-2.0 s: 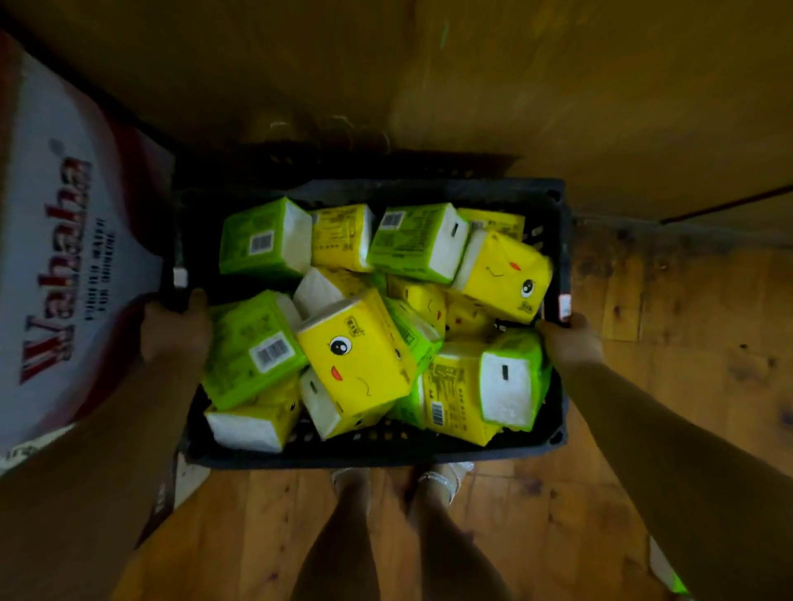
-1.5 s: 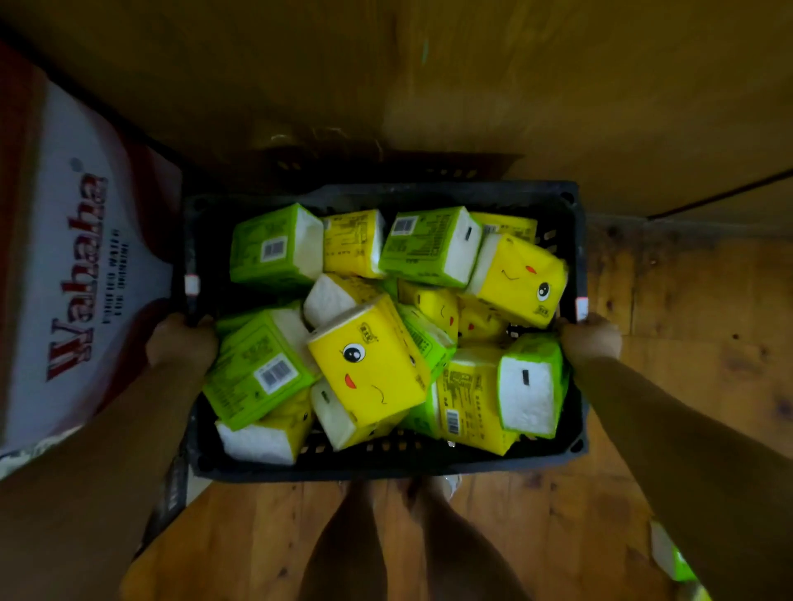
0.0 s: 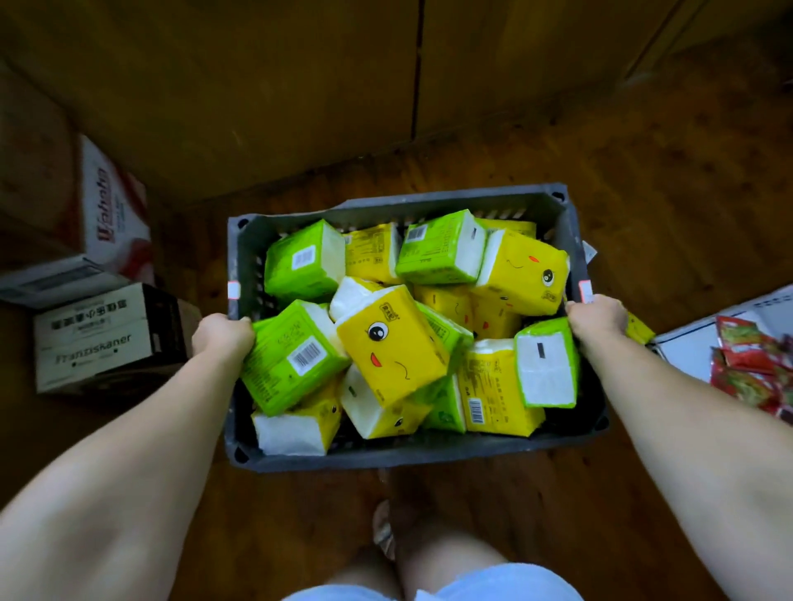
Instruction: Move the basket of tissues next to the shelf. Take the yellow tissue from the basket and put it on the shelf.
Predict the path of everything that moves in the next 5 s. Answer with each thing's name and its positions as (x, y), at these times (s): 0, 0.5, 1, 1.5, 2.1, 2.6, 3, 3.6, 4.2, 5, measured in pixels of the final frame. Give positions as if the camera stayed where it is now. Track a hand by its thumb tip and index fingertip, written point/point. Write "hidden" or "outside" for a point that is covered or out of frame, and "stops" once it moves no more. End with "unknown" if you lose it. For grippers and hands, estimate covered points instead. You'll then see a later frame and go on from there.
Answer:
black plastic basket: (409, 327) (532, 501) outside outside outside outside outside outside stops
yellow tissue pack with winking face: (390, 344) (390, 344) (390, 344) (390, 344) (390, 344) (390, 344) (390, 344) (390, 344) outside outside
left hand: (247, 319)/(234, 327) (336, 492)/(316, 488) outside outside outside outside outside outside outside/(587, 599) outside
right hand: (572, 301)/(583, 307) (720, 462)/(725, 461) outside outside (695, 598)/outside (676, 546)/(681, 543) (681, 534)/(687, 529) outside outside outside

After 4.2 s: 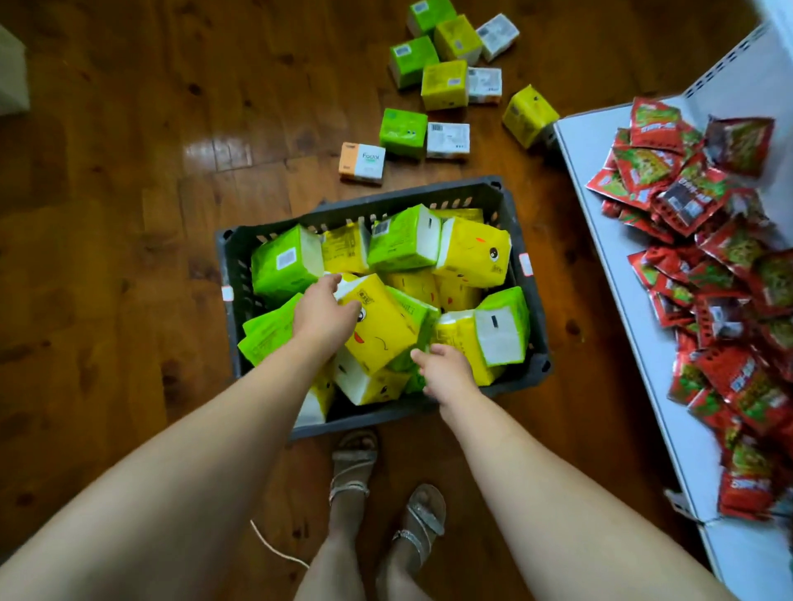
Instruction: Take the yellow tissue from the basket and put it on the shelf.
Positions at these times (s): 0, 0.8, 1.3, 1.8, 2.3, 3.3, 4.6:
yellow tissue pack with winking face: (374, 322) (586, 204) hidden hidden hidden hidden hidden
left hand: (352, 299)/(334, 272) (650, 68)/(585, 69) unknown
right hand: (407, 351)/(425, 345) (684, 175)/(712, 157) unknown

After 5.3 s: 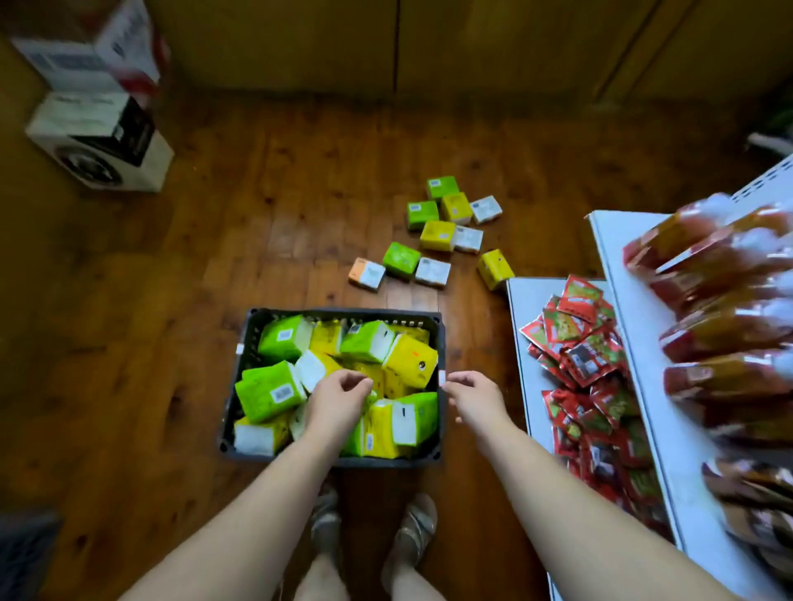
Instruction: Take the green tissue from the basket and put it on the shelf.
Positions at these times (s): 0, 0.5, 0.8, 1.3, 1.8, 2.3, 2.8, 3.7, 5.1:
green tissue pack: (415, 418) (415, 418) (414, 414) (457, 351) (689, 348) hidden hidden hidden hidden
left hand: (371, 382)/(370, 383) (398, 412)/(390, 408) (396, 412)/(404, 410) (461, 346)/(437, 318) (592, 173)/(588, 280) unknown
right hand: (441, 386)/(443, 379) (424, 424)/(431, 418) (430, 418)/(430, 411) (464, 360)/(465, 346) (672, 439)/(765, 362) unknown

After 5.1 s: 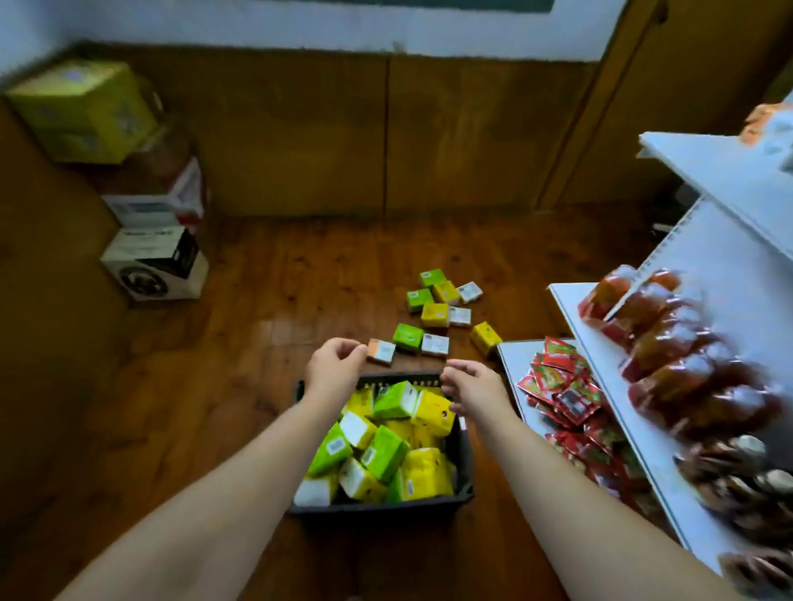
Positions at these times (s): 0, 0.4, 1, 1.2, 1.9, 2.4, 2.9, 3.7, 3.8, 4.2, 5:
green tissue pack: (384, 454) (384, 454) (384, 454) (381, 449) (431, 330) (738, 316) hidden hidden hidden hidden hidden
left hand: (367, 348)/(365, 353) (355, 384)/(357, 384) (380, 458)/(379, 463) (383, 457)/(378, 467) (411, 330)/(411, 329) (712, 269)/(708, 277) unknown
right hand: (445, 371)/(441, 365) (421, 376)/(420, 372) (399, 438)/(402, 433) (388, 449)/(395, 441) (460, 347)/(449, 309) outside unknown

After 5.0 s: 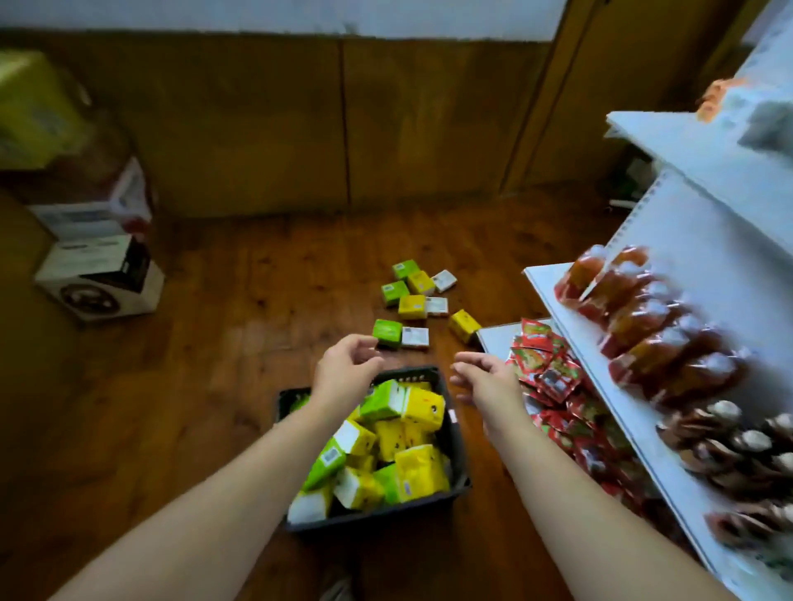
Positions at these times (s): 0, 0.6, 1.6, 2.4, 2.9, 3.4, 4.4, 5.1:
green tissue pack: (325, 463) (315, 459) (406, 331) hidden hidden hidden hidden hidden
left hand: (388, 361)/(382, 344) (296, 463)/(287, 462) (381, 310)/(375, 322) unknown
right hand: (456, 369)/(452, 359) (341, 449)/(344, 440) (434, 333)/(437, 315) unknown

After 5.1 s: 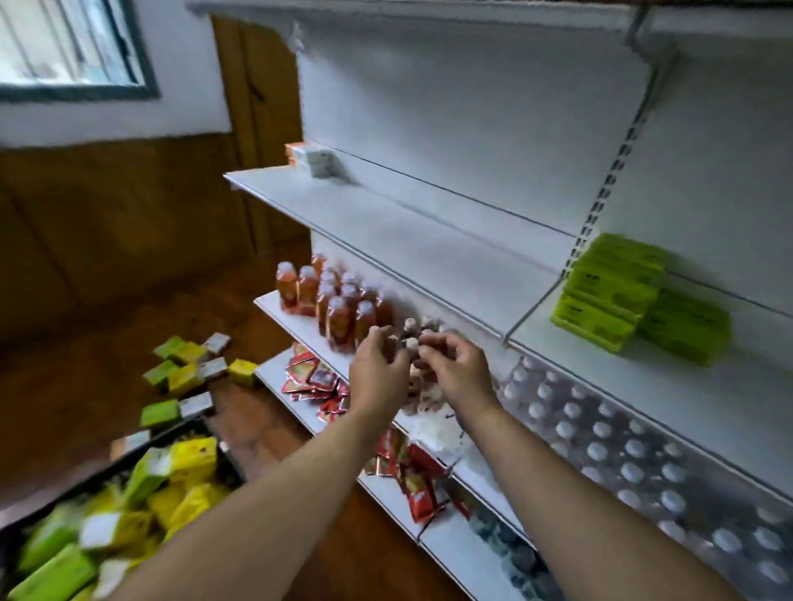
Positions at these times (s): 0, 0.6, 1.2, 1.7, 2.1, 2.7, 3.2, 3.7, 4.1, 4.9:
green tissue pack: (56, 577) (56, 577) (56, 577) (49, 582) (23, 491) (186, 278) (516, 268) (738, 375) (705, 351) (686, 349)
left hand: (404, 345)/(395, 327) (53, 427)/(54, 419) (10, 559)/(7, 562) outside outside (177, 286)/(175, 286) (496, 256)/(486, 266) (696, 373)/(693, 359) (653, 358)/(655, 340) (556, 357)/(551, 337)
right hand: (419, 352)/(417, 345) (144, 402)/(133, 395) (81, 513)/(77, 509) (65, 583)/(67, 580) (52, 491)/(61, 473) (205, 287)/(218, 279) (543, 289)/(561, 283) (762, 384)/(761, 406) (712, 369)/(722, 379) (588, 362)/(595, 354)

